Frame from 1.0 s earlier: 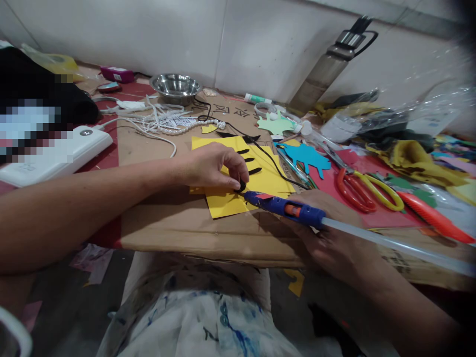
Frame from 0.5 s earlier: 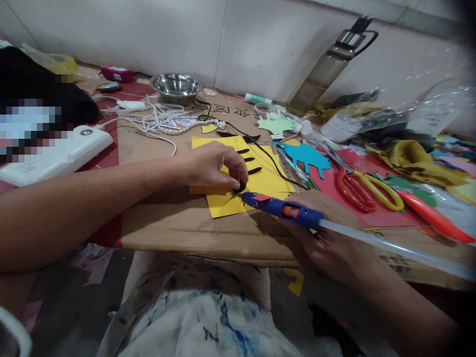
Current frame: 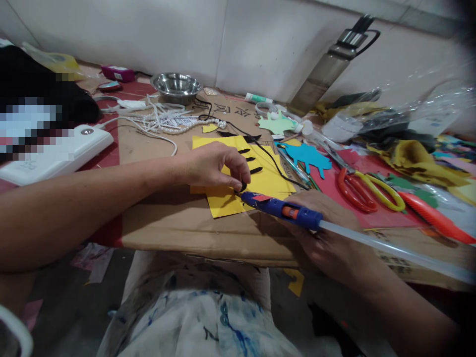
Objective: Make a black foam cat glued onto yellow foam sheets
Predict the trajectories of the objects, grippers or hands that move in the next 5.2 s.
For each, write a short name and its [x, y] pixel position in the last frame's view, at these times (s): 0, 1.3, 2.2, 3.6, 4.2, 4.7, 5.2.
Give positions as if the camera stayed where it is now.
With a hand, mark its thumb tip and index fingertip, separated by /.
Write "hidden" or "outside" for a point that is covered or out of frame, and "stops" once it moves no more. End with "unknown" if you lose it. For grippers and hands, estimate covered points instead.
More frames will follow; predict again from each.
blue hot glue gun: [283, 209] [298, 211] [307, 220] [329, 210] [367, 164] [344, 122] [354, 70]
black foam crescent with three prongs: [244, 178] [240, 182] [237, 179] [236, 178] [238, 174] [234, 172] [232, 161]
yellow foam sheet: [232, 184] [232, 184] [232, 184] [232, 184] [237, 180] [232, 179] [227, 168]
left hand: [239, 188]/[246, 185] [241, 188]/[248, 190] [234, 193]/[241, 189] [240, 210]/[250, 174] [245, 136]/[238, 163] [229, 171]/[221, 147] [222, 160]/[237, 139]
right hand: [288, 216]/[274, 210] [295, 221]/[289, 216] [300, 228]/[295, 217] [312, 219]/[308, 216] [339, 184]/[333, 189] [323, 140]/[321, 145] [320, 96]/[323, 106]

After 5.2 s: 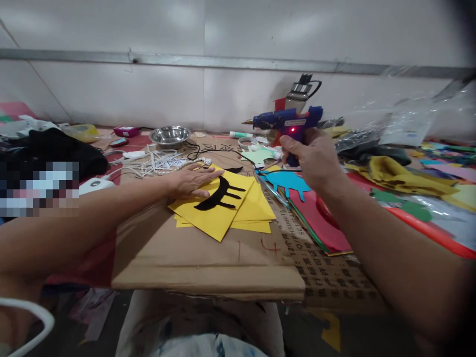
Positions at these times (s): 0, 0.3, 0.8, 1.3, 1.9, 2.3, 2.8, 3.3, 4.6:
blue hot glue gun: [290, 123] [288, 137] [272, 148] [268, 155] [271, 155] [271, 155] [271, 156] [269, 165] [250, 189]
black foam crescent with three prongs: [220, 192] [221, 188] [220, 190] [222, 188] [225, 184] [225, 184] [226, 182] [224, 185] [221, 185]
yellow foam sheet: [216, 199] [216, 195] [217, 194] [217, 193] [219, 187] [221, 188] [221, 193] stops
left hand: [210, 194]/[222, 173] [209, 184]/[219, 170] [203, 157]/[209, 167] [213, 200]/[206, 206] [222, 213]/[231, 201] [228, 205]/[229, 197] [233, 202]/[225, 201] [220, 185]/[218, 192] [218, 182]/[215, 190]
right hand: [272, 141]/[278, 147] [274, 146]/[276, 153] [263, 160]/[263, 163] [259, 166]/[261, 168] [260, 167]/[264, 171] [260, 168]/[261, 166] [260, 168]/[259, 165] [261, 177]/[255, 170] [251, 199]/[255, 199]

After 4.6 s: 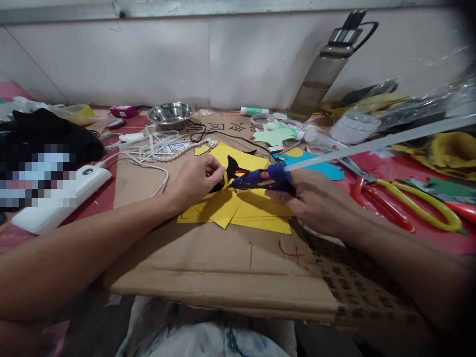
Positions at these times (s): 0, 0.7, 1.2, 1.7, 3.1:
blue hot glue gun: [264, 178] [267, 179] [266, 178] [273, 179] [275, 175]
left hand: [224, 170]/[221, 179] [225, 169]/[222, 180] [227, 174]/[225, 182] [231, 180]/[228, 187] [235, 186]/[239, 186]
right hand: [265, 191]/[269, 190] [267, 191]/[273, 194] [268, 190]/[275, 193] [273, 191]/[270, 187] [278, 189]/[278, 188]

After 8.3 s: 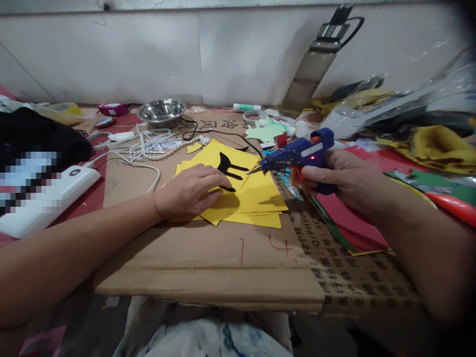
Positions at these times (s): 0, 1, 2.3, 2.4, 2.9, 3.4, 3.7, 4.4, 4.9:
blue hot glue gun: [300, 155] [298, 141] [304, 152] stops
black foam crescent with three prongs: [226, 171] [223, 167] [216, 174] [216, 174] [220, 173] stops
left hand: [222, 191]/[230, 191] [228, 208]/[234, 200] [211, 161]/[214, 166] [211, 161]/[214, 165] [218, 185]/[220, 174] [221, 190]/[221, 174] [221, 190]/[222, 174] [219, 191]/[223, 172] [221, 194]/[225, 174]
right hand: [294, 172]/[305, 173] [294, 149]/[300, 150] [237, 198]/[228, 191] [235, 197]/[226, 184] [245, 181]/[250, 185] [240, 194]/[237, 196] [243, 191]/[238, 190] [248, 182]/[237, 160] [252, 167]/[247, 157]

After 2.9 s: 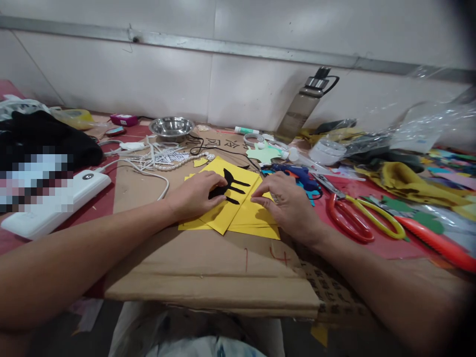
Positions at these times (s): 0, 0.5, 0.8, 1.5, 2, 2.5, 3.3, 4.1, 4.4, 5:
black foam crescent with three prongs: [225, 186] [225, 187] [225, 188] [225, 189] [225, 190] [220, 191] [232, 192] [228, 207] stops
yellow foam sheet: [223, 194] [223, 194] [223, 194] [223, 194] [222, 195] [218, 195] [233, 192] [232, 207] stops
left hand: [224, 198]/[225, 188] [226, 202]/[226, 188] [226, 203]/[227, 188] [225, 204]/[229, 186] [227, 206]/[230, 188] [213, 171]/[211, 173] [202, 155]/[201, 158] [207, 163]/[202, 166] [206, 169]/[204, 165] [208, 159]/[202, 167]
right hand: [250, 196]/[254, 200] [246, 207]/[242, 209] [248, 205]/[243, 203] [252, 197]/[243, 177] [256, 183]/[251, 175] [230, 180]/[234, 167] [257, 177]/[253, 174] [257, 198]/[257, 184] [251, 194]/[251, 180] [253, 191]/[251, 200]

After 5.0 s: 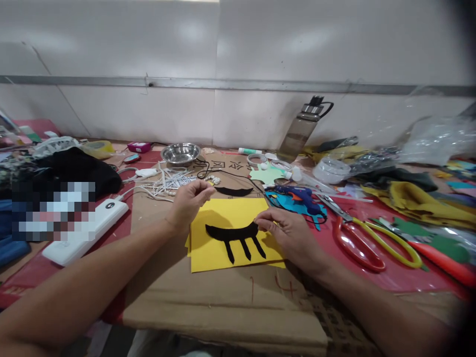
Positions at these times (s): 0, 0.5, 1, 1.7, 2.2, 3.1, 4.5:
left hand: [215, 189]/[210, 196] [217, 179]/[198, 199] [217, 176]/[201, 194] [197, 177]/[231, 186] [202, 177]/[242, 187] [202, 183]/[235, 191] [208, 185]/[237, 195]
right hand: [257, 218]/[256, 226] [259, 220]/[258, 233] [258, 221]/[257, 230] [241, 205]/[240, 194] [248, 193]/[242, 198] [245, 205]/[245, 199] [261, 192]/[263, 202]

